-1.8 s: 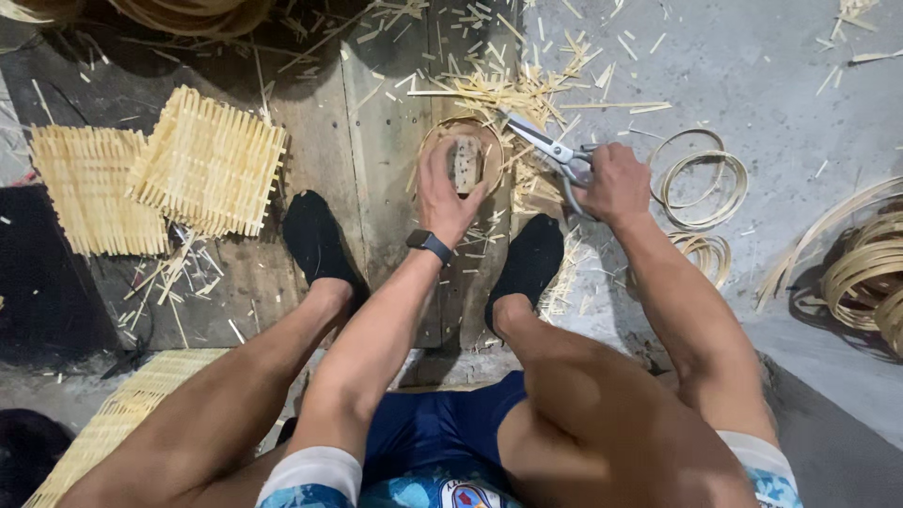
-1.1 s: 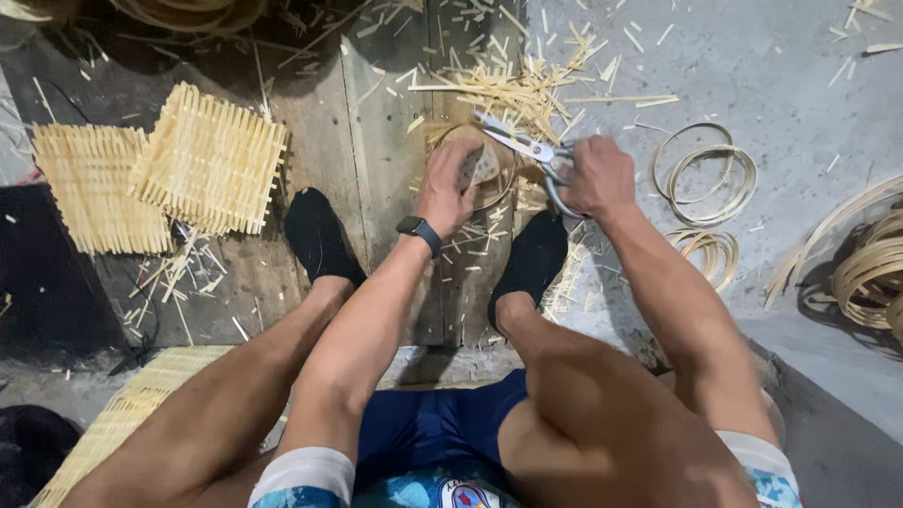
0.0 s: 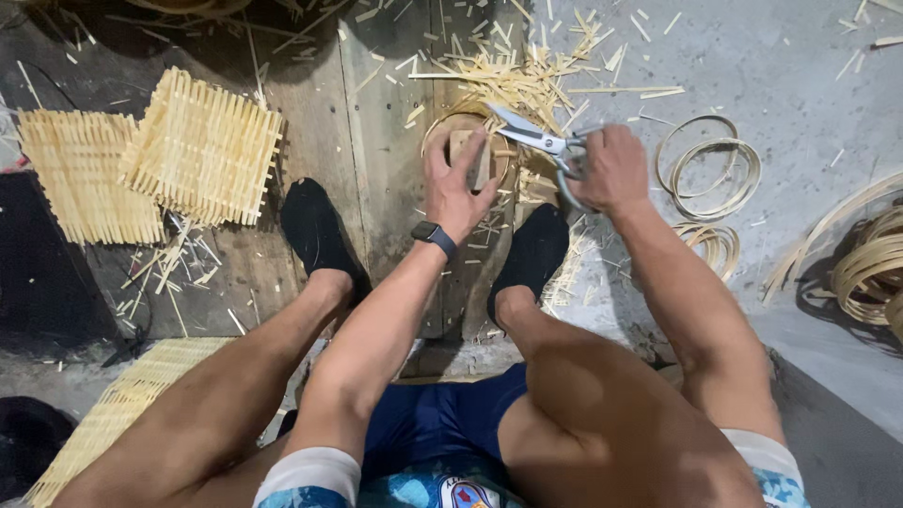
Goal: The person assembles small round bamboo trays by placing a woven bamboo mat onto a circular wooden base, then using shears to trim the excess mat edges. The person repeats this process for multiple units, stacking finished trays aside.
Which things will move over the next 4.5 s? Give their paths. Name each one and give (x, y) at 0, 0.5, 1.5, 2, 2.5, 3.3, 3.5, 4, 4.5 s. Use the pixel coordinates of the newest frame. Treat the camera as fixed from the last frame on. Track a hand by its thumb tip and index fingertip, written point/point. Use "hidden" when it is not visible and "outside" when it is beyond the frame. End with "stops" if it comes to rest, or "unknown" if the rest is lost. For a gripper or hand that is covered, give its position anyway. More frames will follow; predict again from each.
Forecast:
large gray-handled shears: (553, 144) (550, 147) (607, 120) stops
round wooden mold with block handle: (468, 155) (479, 162) (474, 170) (483, 186) (477, 180) (507, 174) (509, 165) (535, 166) (498, 169)
small round bamboo tray: (467, 154) (474, 158) (473, 166) (482, 178) (477, 178) (493, 160) (497, 153) (400, 75) hidden
left hand: (489, 187)/(486, 134) (484, 190)/(484, 138) (460, 130)/(452, 121) (477, 141)/(476, 132) (443, 197)/(450, 198) (485, 151)/(481, 140) (484, 137)/(487, 124) (338, 3)/(360, 58) (421, 46)/(425, 72)
right hand: (569, 170)/(592, 150) (569, 169)/(591, 153) (599, 168)/(628, 141) (518, 170)/(520, 173) (511, 194)/(514, 196) (487, 196)/(511, 176) (486, 185)/(511, 163) (541, 179)/(539, 168) (502, 187)/(503, 166)

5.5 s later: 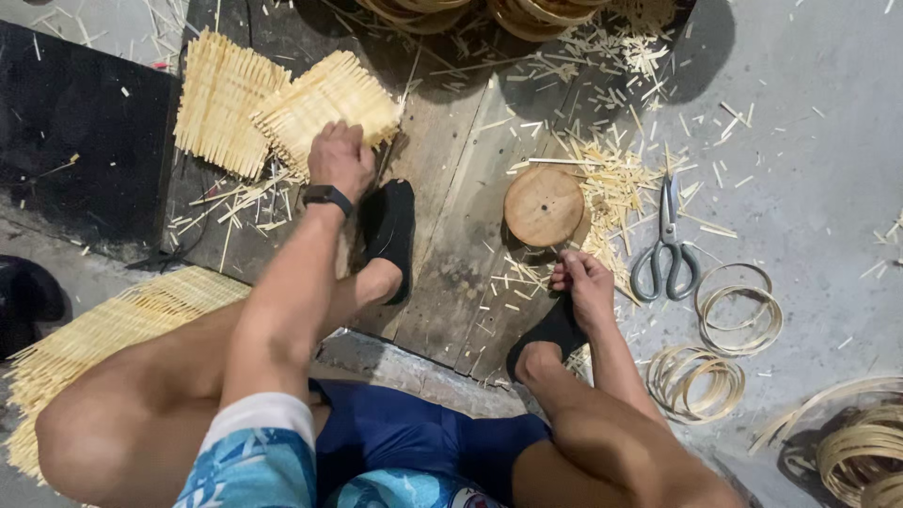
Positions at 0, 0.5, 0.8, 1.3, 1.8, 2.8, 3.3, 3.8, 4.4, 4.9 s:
woven bamboo mat: (326, 113) (548, 222) (547, 227) (554, 228) (554, 226) (562, 222) stops
thin bamboo ring: (739, 319) (739, 319) (739, 319) (739, 319) (739, 319) (752, 328) (643, 316) (603, 334) (613, 291) (585, 270)
left hand: (363, 149)/(355, 128) (517, 281)/(543, 254) (503, 218)/(494, 204) (513, 252)/(500, 239) (516, 265)/(512, 259) (575, 315)/(572, 299) (629, 264)/(631, 273) (610, 212)/(591, 274) (601, 214)/(594, 234) (584, 202)/(562, 212)
right hand: (570, 256)/(561, 256) (576, 248)/(583, 247) (574, 251)/(581, 249) (577, 250)/(585, 244) (580, 250)/(589, 245) (708, 343)/(704, 335) (683, 310)/(706, 294) (608, 286)/(613, 270) (691, 261)/(659, 273) (638, 234)/(643, 268)

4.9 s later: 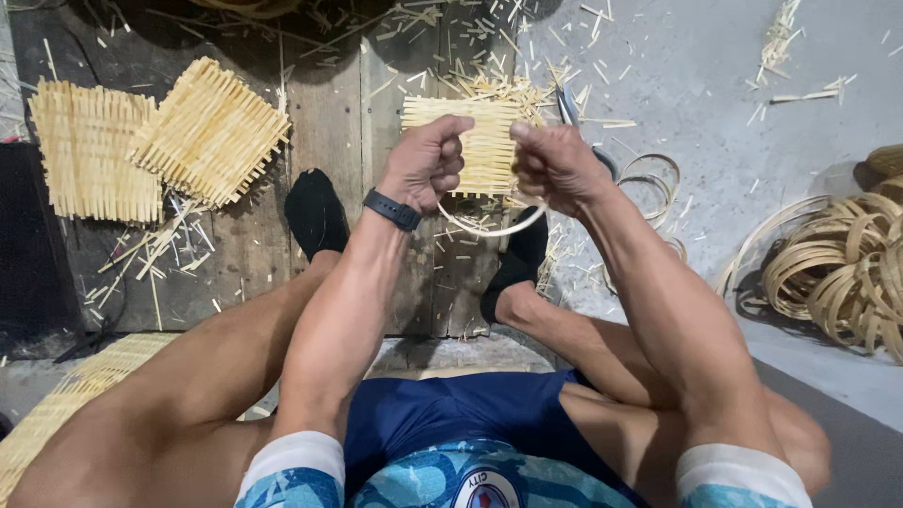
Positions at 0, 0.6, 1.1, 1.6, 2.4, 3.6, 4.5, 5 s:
large gray-handled shears: (576, 130) (576, 130) (576, 130) (576, 130) (576, 130) (576, 130) (576, 130) (575, 177)
woven bamboo mat: (463, 145) (463, 145) (463, 145) (463, 145) (463, 145) (469, 168) (481, 167) (479, 152)
thin bamboo ring: (491, 181) (455, 157) (449, 156) (447, 158) (462, 162) (463, 174) (475, 167) (471, 158)
left hand: (465, 116)/(449, 132) (414, 145)/(412, 140) (407, 147)/(404, 141) (406, 154)/(401, 146) (465, 124)/(465, 116) (464, 127)/(454, 137) (448, 189)/(455, 188) (479, 183)/(460, 131)
right hand: (523, 127)/(540, 158) (496, 155)/(500, 153) (490, 157)/(494, 150) (488, 158)/(494, 152) (450, 209)/(455, 231) (497, 152)/(502, 165) (616, 200)/(628, 186) (567, 216)/(575, 206)

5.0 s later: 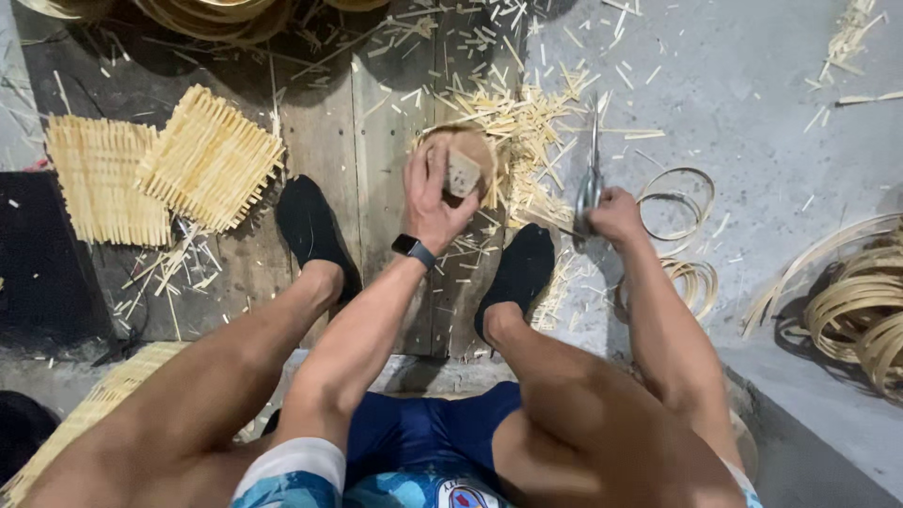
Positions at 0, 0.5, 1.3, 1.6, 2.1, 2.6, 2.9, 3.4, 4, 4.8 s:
large gray-handled shears: (593, 172) (530, 171) (547, 173) (545, 175) (550, 174) (534, 170) (547, 171) (541, 166) (538, 169) (547, 169)
round wooden mold with block handle: (460, 167) (468, 170) (462, 173) (467, 170) (471, 172) (463, 173) (461, 169) (467, 172) (474, 177) (473, 183)
left hand: (472, 190)/(444, 137) (486, 197)/(471, 143) (480, 197)/(454, 149) (475, 195)/(461, 148) (466, 205)/(474, 159) (481, 201)/(487, 164) (482, 205)/(479, 170) (478, 195)/(450, 139) (471, 200)/(476, 151) (483, 211)/(470, 154)
right hand: (585, 213)/(597, 201) (539, 203)/(565, 189) (563, 191)/(584, 179) (566, 193)/(579, 179) (566, 187)/(582, 175) (549, 198)/(576, 176) (572, 184)/(583, 172) (560, 197)/(584, 174) (559, 194)/(573, 180) (558, 198)/(585, 177)

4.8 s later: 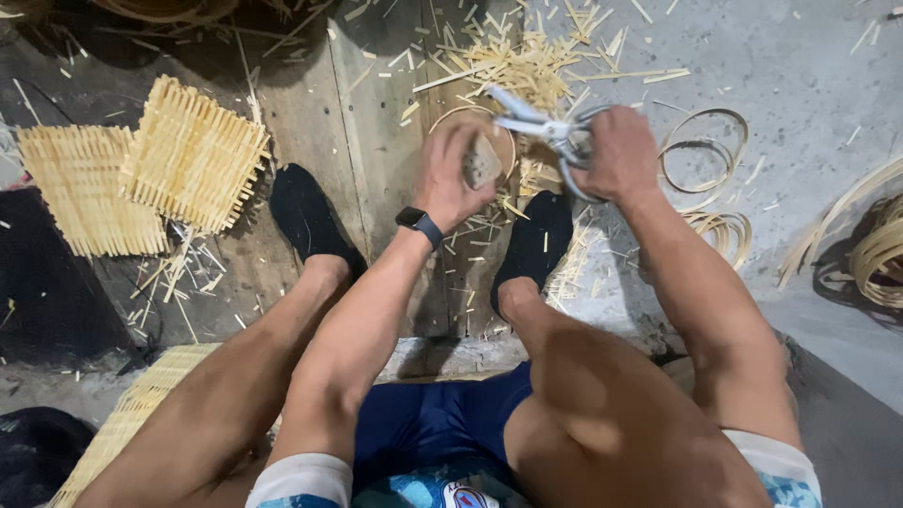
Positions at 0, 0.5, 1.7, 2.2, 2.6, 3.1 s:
large gray-handled shears: (556, 131) (614, 102) (609, 95) stops
round wooden mold with block handle: (477, 152) (471, 151) (475, 157) (489, 166) (494, 161) (519, 156)
woven bamboo mat: hidden hidden hidden (475, 152) (481, 151) (376, 59)
thin bamboo ring: (471, 150) (469, 148) (473, 159) (478, 155) (482, 153) (374, 59)
left hand: (490, 182)/(471, 121) (446, 123)/(416, 97) (445, 186)/(452, 183) (458, 172)/(453, 157) (472, 129)/(475, 123) outside/(335, 39)
right hand: (569, 161)/(597, 136) (605, 136)/(638, 117) (507, 176)/(506, 181) (511, 167)/(511, 168) (480, 178)/(486, 169) (527, 169)/(523, 160)

